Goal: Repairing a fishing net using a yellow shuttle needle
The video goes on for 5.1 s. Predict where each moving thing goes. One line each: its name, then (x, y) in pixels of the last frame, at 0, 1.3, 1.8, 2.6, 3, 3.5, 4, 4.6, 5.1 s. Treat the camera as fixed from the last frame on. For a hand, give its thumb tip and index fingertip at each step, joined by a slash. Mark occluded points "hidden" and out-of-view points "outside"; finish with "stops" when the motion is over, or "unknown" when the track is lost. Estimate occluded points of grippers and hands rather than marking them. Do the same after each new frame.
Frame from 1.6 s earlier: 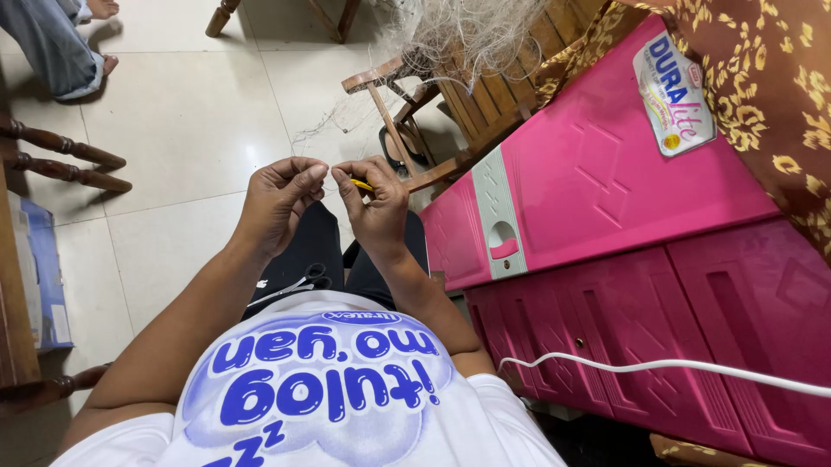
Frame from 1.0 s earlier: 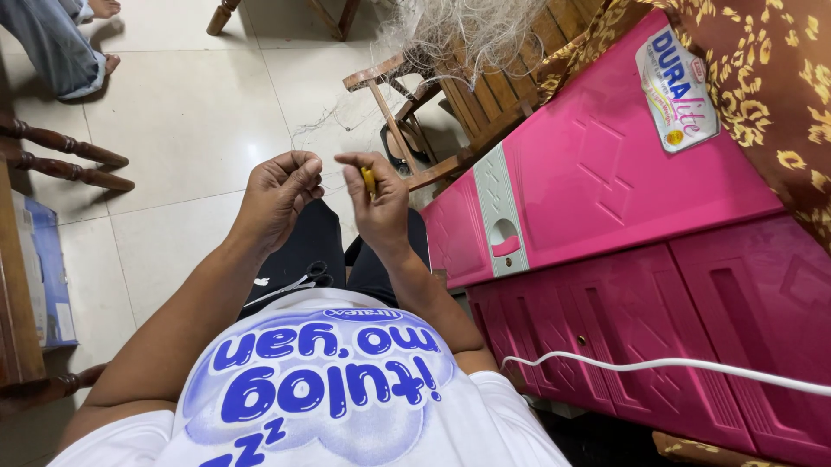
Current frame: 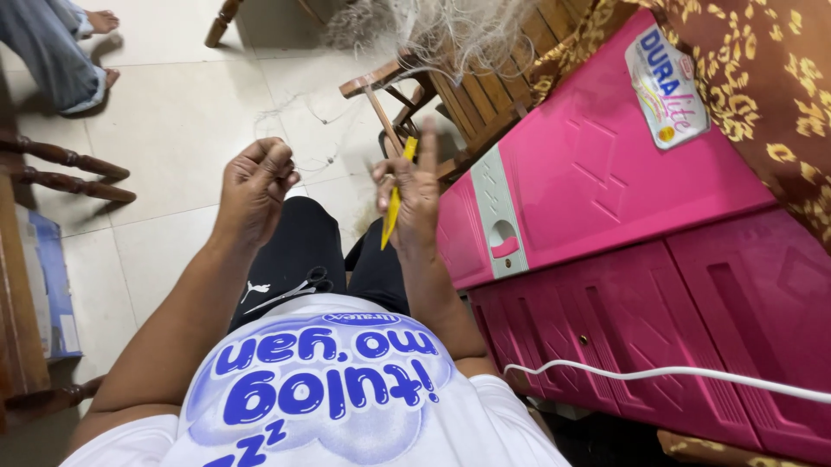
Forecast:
yellow shuttle needle: (397, 192) (419, 166) (344, 171) (304, 208) (310, 242) (311, 220) (318, 209) (318, 186) (351, 221)
left hand: (286, 146)/(286, 145) (281, 155)/(285, 157) (298, 169)/(303, 171) (316, 179)/(320, 181) (295, 159)/(300, 163) (296, 160)/(301, 165) (300, 165)/(303, 168) (306, 171)/(311, 175) (299, 171)/(303, 173)
right hand: (403, 157)/(426, 121) (426, 180)/(425, 141) (355, 175)/(342, 167) (307, 206)/(287, 210) (302, 254)/(305, 227) (306, 215)/(316, 190) (312, 207)/(321, 185) (317, 196)/(324, 179) (345, 226)/(348, 216)

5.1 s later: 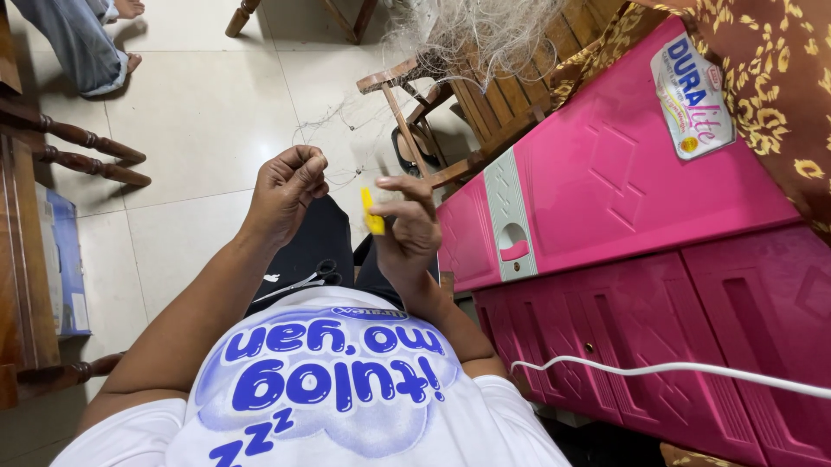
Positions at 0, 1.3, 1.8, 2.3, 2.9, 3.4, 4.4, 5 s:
yellow shuttle needle: (373, 211) (377, 243) (386, 256) (333, 248) (393, 182) (396, 181) (385, 243) (381, 202)
left hand: (321, 160)/(324, 163) (321, 166)/(321, 166) (327, 170)/(327, 171) (346, 179)/(341, 179) (334, 172)/(336, 176) (330, 173)/(333, 175) (334, 170)/(331, 171) (337, 176)/(336, 180)
right hand: (366, 216)/(370, 207) (363, 233)/(355, 229) (357, 238)/(349, 237) (312, 228)/(300, 220) (366, 174)/(369, 162) (372, 173)/(385, 175) (319, 310)/(311, 237) (346, 199)/(347, 170)

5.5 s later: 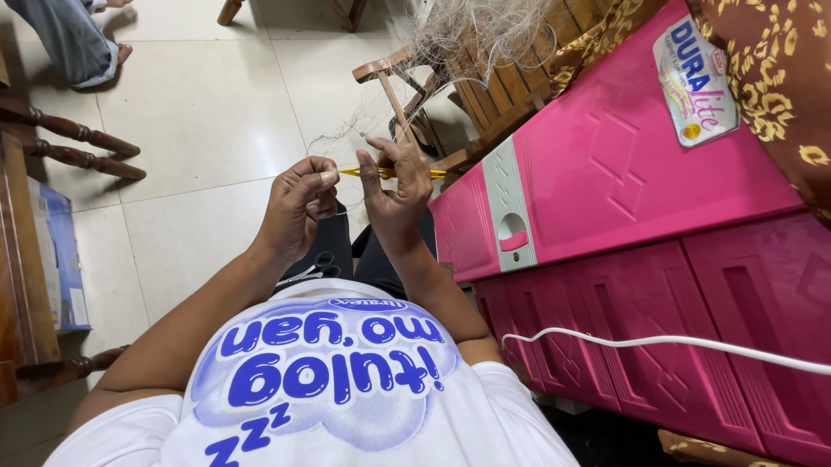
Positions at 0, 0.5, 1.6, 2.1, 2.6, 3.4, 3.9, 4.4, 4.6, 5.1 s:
yellow shuttle needle: (387, 173) (386, 172) (358, 231) (369, 200) (355, 261) (358, 181) (353, 169) (349, 177) (334, 181) (478, 222)
left hand: (333, 176)/(334, 175) (334, 178)/(337, 174) (333, 169)/(334, 171) (316, 157)/(319, 158) (306, 153)/(308, 156) (319, 168)/(313, 164) (322, 172)/(319, 165) (327, 182)/(330, 173) (331, 188)/(336, 178) (322, 173)/(324, 168)
right hand: (357, 154)/(366, 140) (360, 153)/(368, 143) (369, 263)/(364, 243) (359, 206)/(361, 188) (334, 250)/(314, 243) (365, 189)/(346, 162) (359, 171)/(354, 165) (339, 178)/(350, 171) (331, 184)/(333, 171) (471, 229)/(474, 220)

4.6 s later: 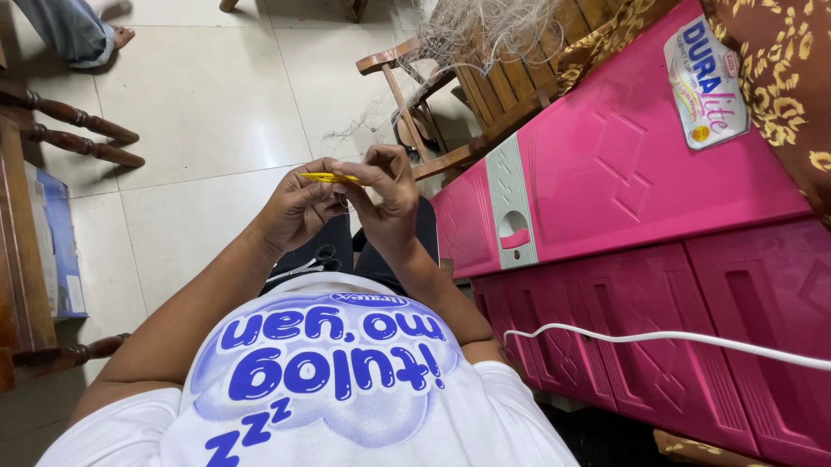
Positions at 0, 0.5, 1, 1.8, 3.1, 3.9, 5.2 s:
yellow shuttle needle: (340, 178) (485, 224) (436, 210) (417, 209) (370, 121) (379, 132) (357, 159)
clear nylon fishing net: (482, 25) (480, 16) (481, 19) (483, 8) outside (487, 9) (480, 7)
left hand: (336, 184)/(341, 174) (326, 168)/(328, 163) (319, 158)/(320, 161) (305, 142)/(304, 148) (277, 134)/(286, 151) (280, 124)/(293, 149) (302, 132)/(332, 136)
right hand: (337, 181)/(339, 167) (479, 230)/(481, 221) (426, 199)/(420, 190) (392, 190)/(389, 188) (407, 144)/(376, 111) (378, 118)/(360, 136) (342, 170)/(341, 165)

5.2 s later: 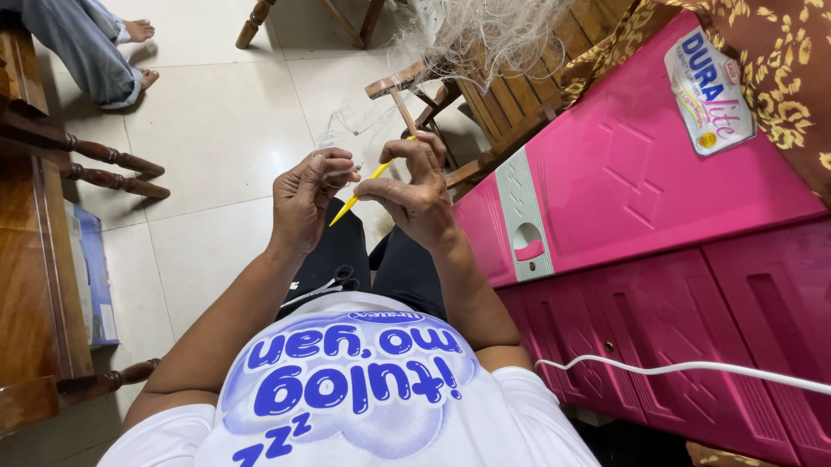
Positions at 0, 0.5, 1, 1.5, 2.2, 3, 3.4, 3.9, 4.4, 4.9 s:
yellow shuttle needle: (371, 180) (331, 273) (390, 218) (341, 242) (353, 179) (335, 224) (367, 218) (386, 223) (402, 224) (448, 202)
left hand: (319, 158)/(346, 160) (306, 149)/(319, 168) (293, 142)/(303, 160) (350, 181)/(320, 169) (336, 170)/(323, 171) (329, 159)/(332, 170) (333, 152)/(321, 155) (312, 148)/(305, 146) (308, 147)/(300, 145) (327, 155)/(311, 154)
right hand: (358, 191)/(356, 187) (343, 264)/(335, 262) (370, 221)/(372, 188) (344, 250)/(321, 221) (362, 185)/(356, 173) (329, 250)/(316, 244) (368, 227)/(362, 213) (368, 219)/(372, 192) (377, 213)/(372, 206) (419, 185)/(416, 183)

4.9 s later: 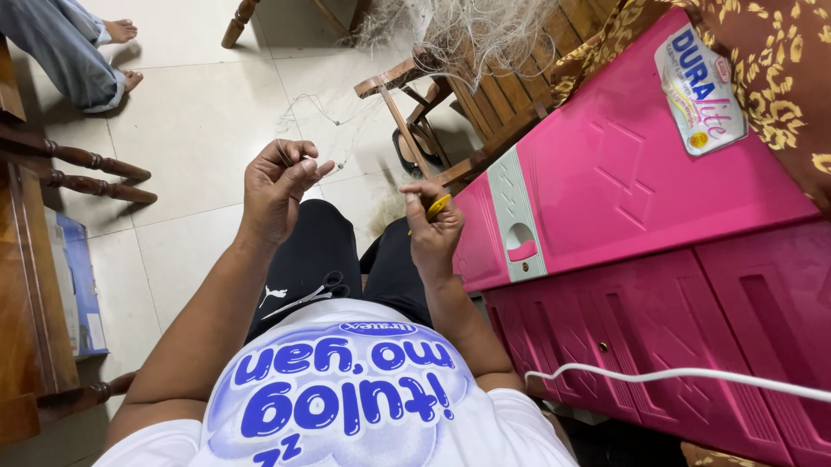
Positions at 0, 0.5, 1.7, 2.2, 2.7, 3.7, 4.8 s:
yellow shuttle needle: (436, 208) (421, 211) (371, 196) (384, 173) (352, 180) (424, 192) (455, 249)
clear nylon fishing net: (465, 32) (465, 36) (475, 41) (474, 44) (477, 48) (478, 48) (471, 46)
left hand: (312, 160)/(295, 159) (303, 155)/(290, 154) (306, 150)/(319, 170) (308, 144)/(318, 170) (313, 150)/(322, 179) (317, 158)/(318, 171) (301, 164)/(294, 164)
right hand: (407, 190)/(403, 189) (388, 198)/(384, 197) (380, 187)/(354, 160) (363, 169)/(361, 153) (352, 182)/(353, 170) (414, 196)/(401, 171) (443, 231)/(442, 221)

